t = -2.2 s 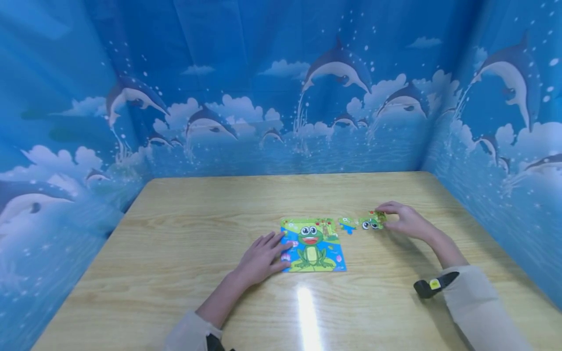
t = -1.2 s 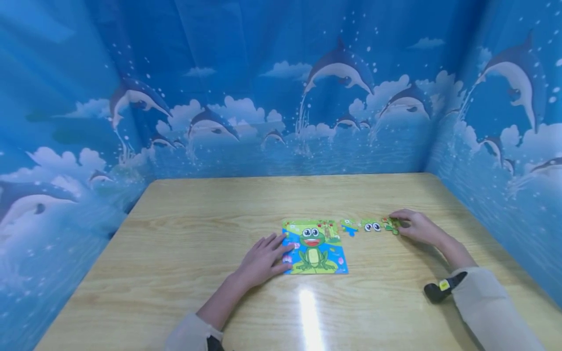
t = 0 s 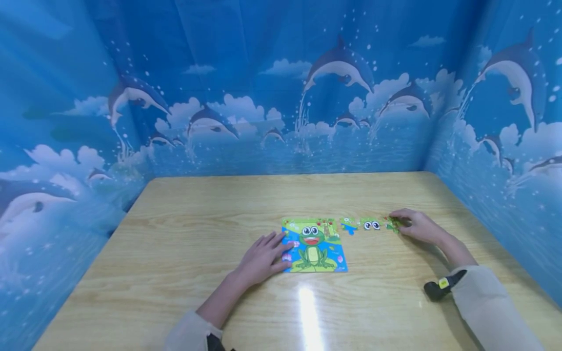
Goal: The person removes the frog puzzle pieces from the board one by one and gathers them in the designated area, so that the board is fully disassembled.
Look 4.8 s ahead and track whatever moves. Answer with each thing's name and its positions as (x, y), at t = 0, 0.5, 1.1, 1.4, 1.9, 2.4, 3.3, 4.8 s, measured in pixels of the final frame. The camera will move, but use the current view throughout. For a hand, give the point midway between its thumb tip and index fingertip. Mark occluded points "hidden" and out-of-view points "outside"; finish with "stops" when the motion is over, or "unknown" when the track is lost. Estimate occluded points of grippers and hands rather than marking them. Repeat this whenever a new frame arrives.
right hand: (395, 222) (378, 217) (325, 225) (307, 229) (297, 240) (297, 243) (297, 243) (300, 240)

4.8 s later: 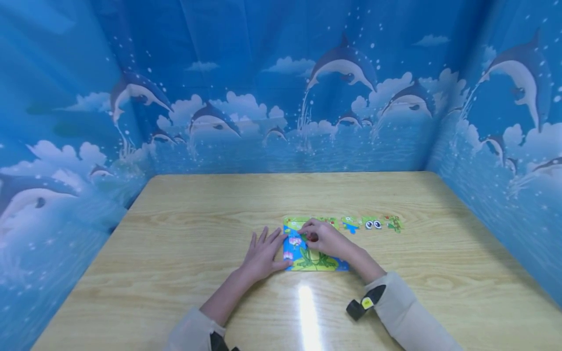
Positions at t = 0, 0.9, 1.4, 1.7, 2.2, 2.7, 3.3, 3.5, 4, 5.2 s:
blue puzzle piece with pink lotus: (296, 240) (321, 234) (352, 234) (356, 238) (356, 241) (355, 241) (355, 240) (356, 240) (355, 240) hidden
right hand: (302, 239) (327, 231) (356, 233) (362, 237) (361, 240) (361, 239) (362, 237) (362, 237) (361, 237) (322, 233)

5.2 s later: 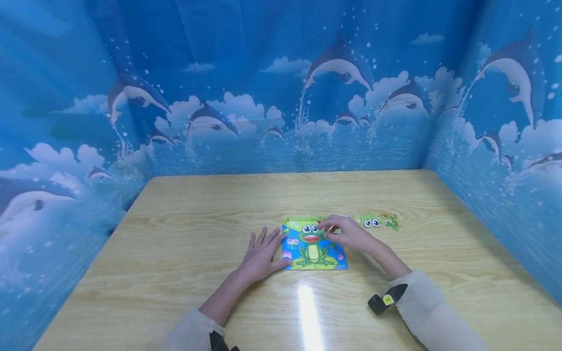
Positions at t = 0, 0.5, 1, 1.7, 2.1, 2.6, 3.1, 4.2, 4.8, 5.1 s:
frog mouth puzzle piece: (312, 242) (312, 242) (311, 242) (311, 240) (311, 240) (312, 240) (313, 240) (340, 235) (367, 235) (374, 235)
right hand: (320, 232) (314, 239) (313, 241) (314, 236) (314, 236) (314, 235) (313, 234) (343, 229) (369, 229) (377, 229)

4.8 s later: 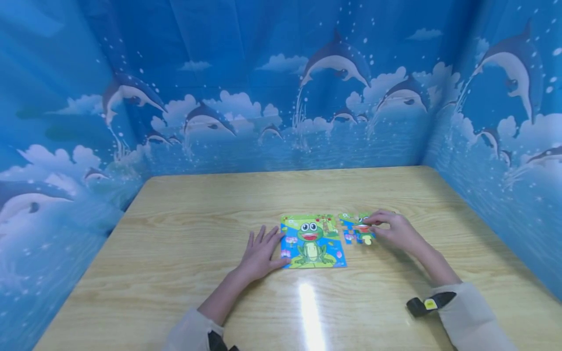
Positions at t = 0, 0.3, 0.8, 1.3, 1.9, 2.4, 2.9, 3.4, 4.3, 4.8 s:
frog mouth puzzle piece: (365, 233) (373, 233) stops
right hand: (367, 226) (376, 226) (378, 229) (377, 231) (377, 231) (377, 230) (378, 229) (378, 229) (358, 224) (331, 232)

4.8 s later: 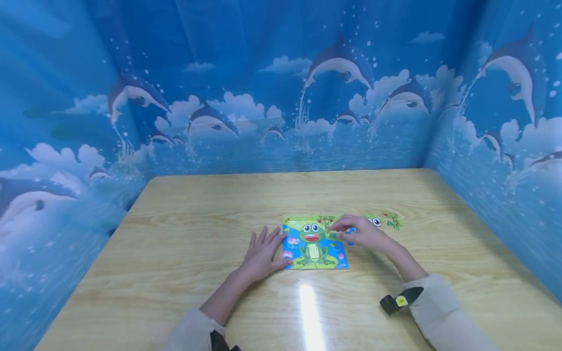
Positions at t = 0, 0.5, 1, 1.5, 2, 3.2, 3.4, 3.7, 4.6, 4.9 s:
blue and green edge puzzle piece: (333, 242) (333, 241) (333, 241) (333, 241) (333, 241) (334, 241) (335, 241) (336, 240) (354, 232) (372, 231)
right hand: (334, 233) (329, 241) (329, 240) (330, 239) (331, 234) (330, 241) (329, 241) (330, 240) (354, 230) (370, 230)

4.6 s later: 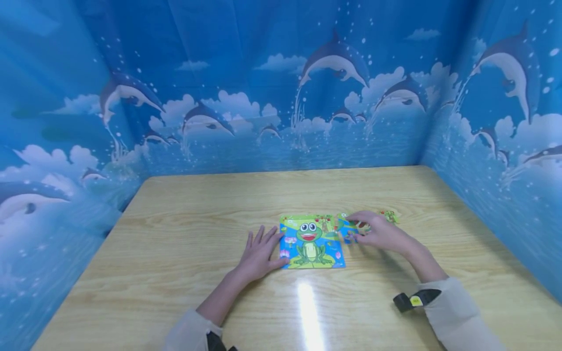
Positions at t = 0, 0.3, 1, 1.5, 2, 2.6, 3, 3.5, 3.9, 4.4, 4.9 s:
blue and green edge puzzle piece: (350, 230) (368, 229) (396, 230) (400, 234) stops
right hand: (351, 229) (366, 228) (396, 227) (403, 233) (402, 236) (400, 236) (401, 236) (401, 235) (398, 226) (350, 224) (310, 235)

